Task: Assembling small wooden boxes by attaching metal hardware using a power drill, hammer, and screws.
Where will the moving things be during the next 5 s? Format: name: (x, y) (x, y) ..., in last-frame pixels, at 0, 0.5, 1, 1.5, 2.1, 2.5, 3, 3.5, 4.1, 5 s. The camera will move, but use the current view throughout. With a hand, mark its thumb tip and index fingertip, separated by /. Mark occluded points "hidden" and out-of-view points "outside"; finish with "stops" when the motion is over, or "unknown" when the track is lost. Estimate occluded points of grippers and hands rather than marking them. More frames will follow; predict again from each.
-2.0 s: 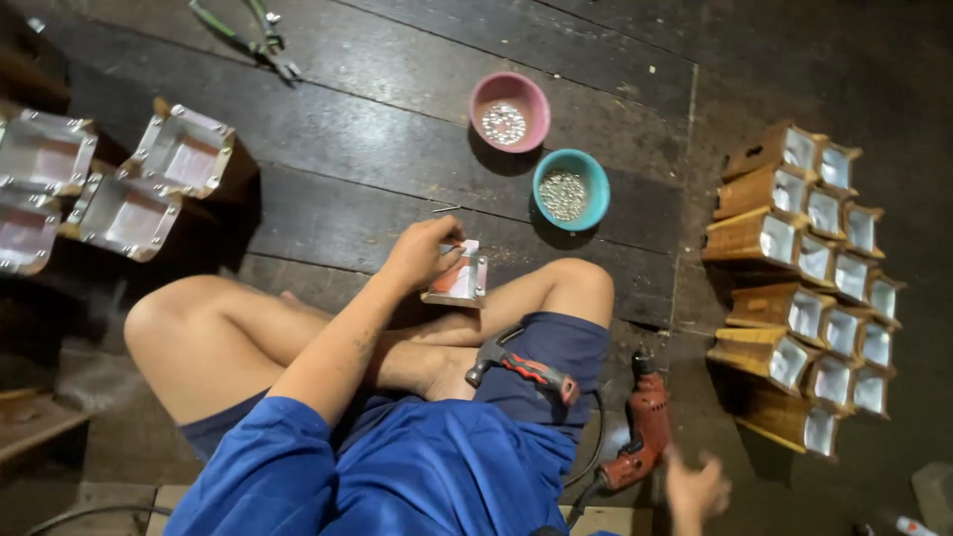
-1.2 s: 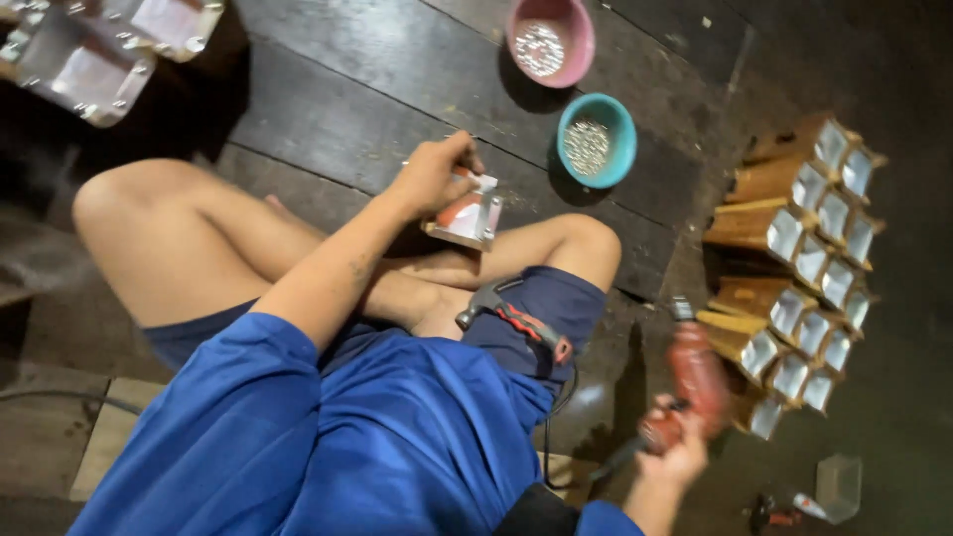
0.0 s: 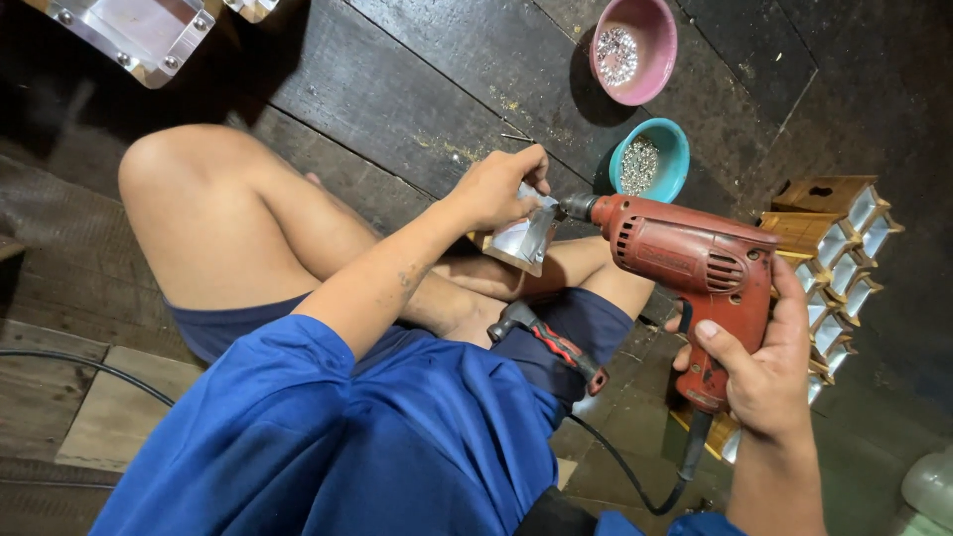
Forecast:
red power drill: (694, 265) (687, 263) (686, 262) (671, 259) (666, 261) (711, 270) (701, 273) (676, 261) (657, 248) (656, 248)
right hand: (708, 325)/(769, 254) (701, 322)/(759, 250) (697, 323)/(757, 253) (676, 319)/(729, 242) (672, 321)/(725, 242) (720, 337)/(796, 266) (713, 343)/(787, 274) (686, 326)/(750, 262) (669, 308)/(731, 242) (670, 305)/(730, 235)

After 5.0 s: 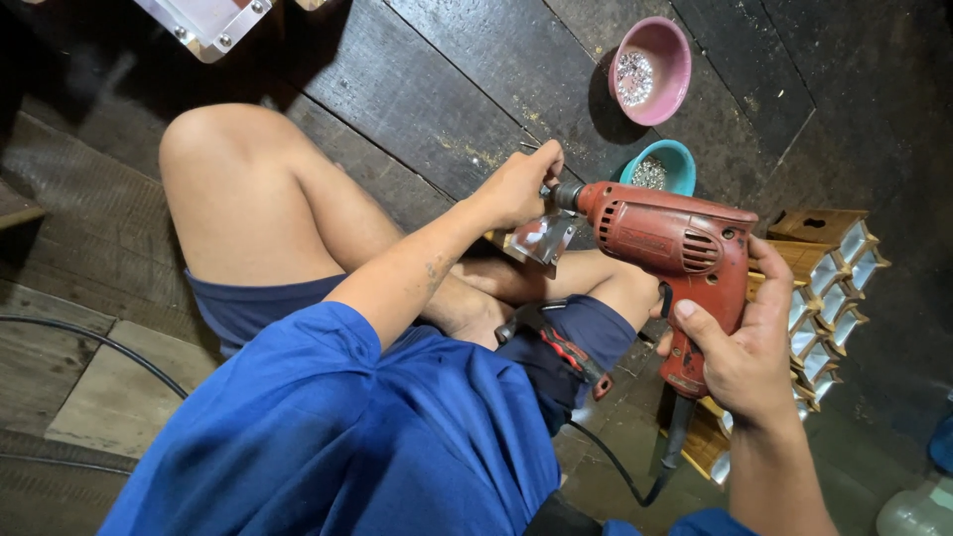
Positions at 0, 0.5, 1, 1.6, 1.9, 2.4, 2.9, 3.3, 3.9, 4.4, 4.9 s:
red power drill: (676, 249) (677, 245) (676, 242) (674, 238) (686, 247) (838, 402) (632, 408) (641, 406) stops
left hand: (539, 202)/(553, 176) (539, 201)/(553, 176) (540, 200)/(552, 177) (538, 199)/(553, 175) (535, 198)/(552, 174) (543, 208)/(552, 180) (537, 204)/(534, 178) (534, 203)/(528, 184) (545, 202)/(542, 184) stops
right hand: (685, 306)/(746, 242) (688, 303)/(744, 240) (686, 302)/(741, 243) (675, 300)/(724, 234) (671, 300)/(720, 236) (789, 440)/(822, 404) (606, 432)/(598, 410) (649, 397)/(667, 400) (643, 188)/(637, 183) (668, 182)/(668, 176) (656, 184)/(676, 171)

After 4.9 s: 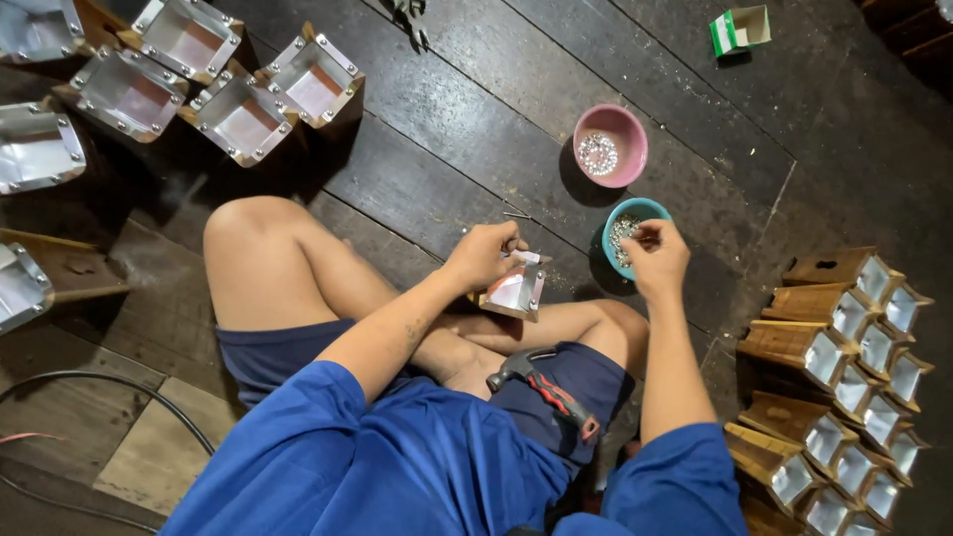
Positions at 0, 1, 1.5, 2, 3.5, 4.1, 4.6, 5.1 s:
red and black claw hammer: (543, 389) (543, 389) (543, 389) (553, 396) (563, 294) (577, 316) (544, 382) (549, 386)
right hand: (624, 241)/(640, 228) (535, 260)/(549, 250) (570, 255)/(587, 252) (554, 425)/(568, 404) (564, 313)/(562, 280) (566, 339)/(584, 305) (547, 407)/(562, 386) (628, 240)/(630, 231)

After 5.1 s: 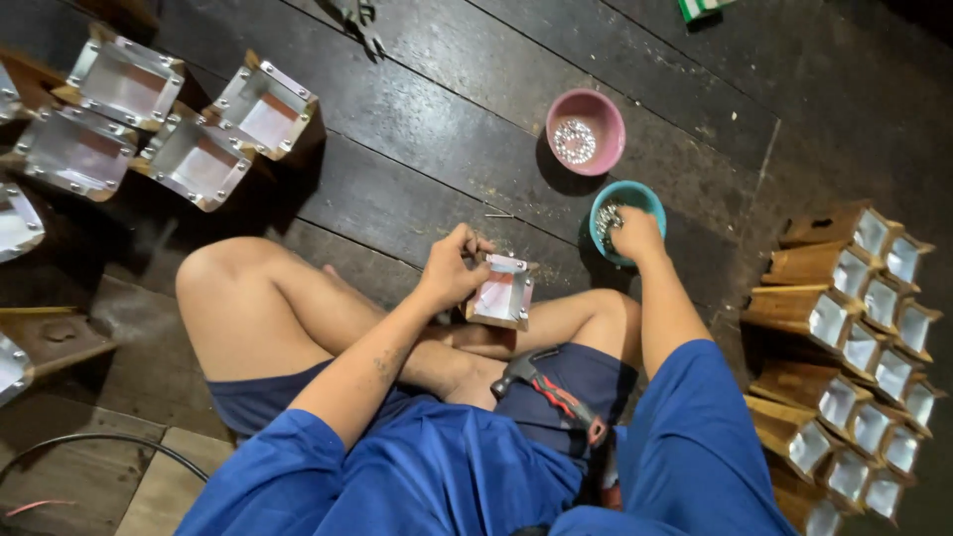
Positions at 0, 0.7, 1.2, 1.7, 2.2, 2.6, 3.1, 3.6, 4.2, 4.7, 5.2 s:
red and black claw hammer: (548, 392) (548, 392) (548, 392) (548, 392) (548, 392) (548, 392) (561, 333) (530, 294) (550, 294) (549, 316) (537, 396)
left hand: (487, 267)/(471, 252) (486, 266)/(469, 255) (492, 265)/(471, 253) (494, 266)/(474, 254) (493, 266)/(473, 256) (492, 265)/(470, 253) (493, 266)/(475, 257) (494, 265)/(476, 258) (494, 264)/(474, 256) (495, 266)/(476, 254) (515, 253)/(522, 261)
right hand: (614, 225)/(615, 215) (596, 229)/(599, 219) (507, 263)/(504, 256) (496, 269)/(497, 266) (505, 256)/(522, 243) (543, 397)/(574, 393) (547, 369)/(567, 334) (521, 314)/(531, 280) (534, 312)/(548, 278) (532, 335)/(547, 300) (541, 425)/(561, 410)

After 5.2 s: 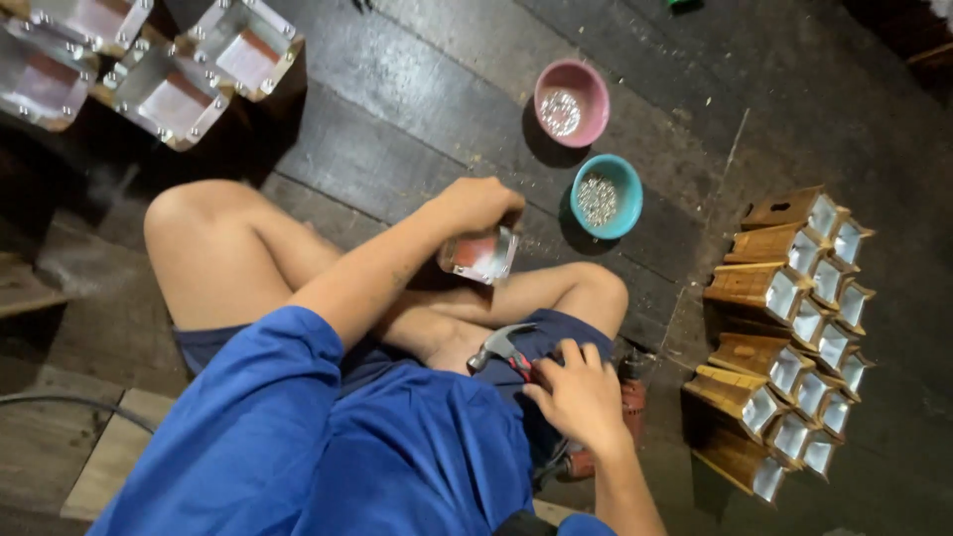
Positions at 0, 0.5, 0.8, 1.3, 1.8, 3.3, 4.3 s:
red and black claw hammer: (520, 362) (529, 356) (529, 356) (529, 356) (529, 356) (529, 356) (472, 394)
left hand: (503, 220)/(509, 229) (470, 230)/(474, 210) (477, 229)/(472, 211) (468, 220)/(464, 207) (484, 225)/(486, 190) (496, 230)/(504, 206) (497, 235)/(502, 229)
right hand: (525, 388)/(543, 374) (504, 256)/(506, 248) (488, 254)/(485, 248) (501, 254)/(498, 248) (501, 220)/(497, 218) (505, 242)/(511, 214) (484, 417)/(480, 412)

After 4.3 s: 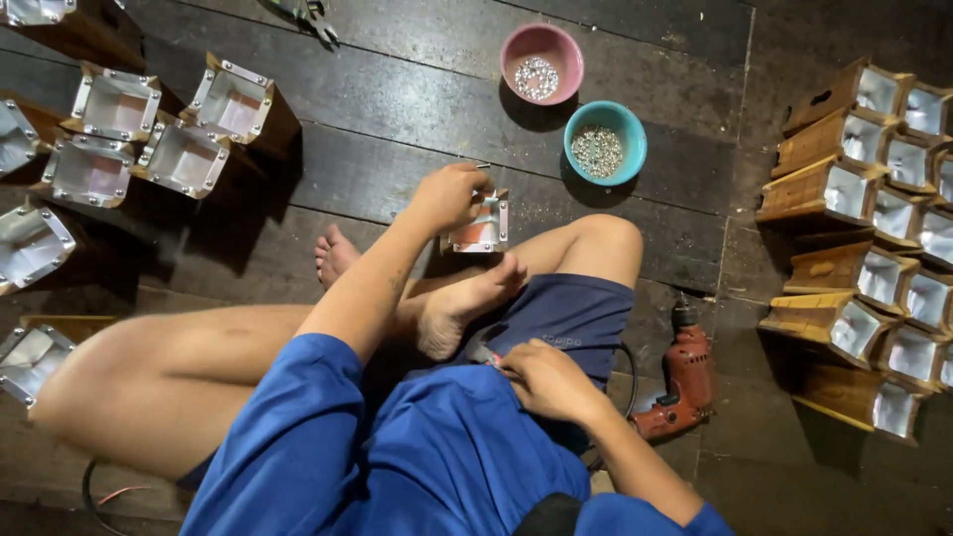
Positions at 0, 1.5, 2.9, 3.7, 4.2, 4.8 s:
red power drill: (685, 378) (689, 376) (603, 174) (604, 180) (595, 179) (572, 179)
red and black claw hammer: (496, 362) (546, 411) hidden hidden hidden hidden
left hand: (482, 202)/(485, 196) (479, 200)/(481, 166) (472, 199)/(466, 184) (483, 199)/(478, 176) (485, 198)/(478, 178) (476, 199)/(469, 177)
right hand: (506, 379)/(502, 376) (680, 404)/(674, 403) (616, 206)/(642, 128) (611, 207)/(634, 141) (595, 204)/(617, 139) (578, 213)/(600, 137)

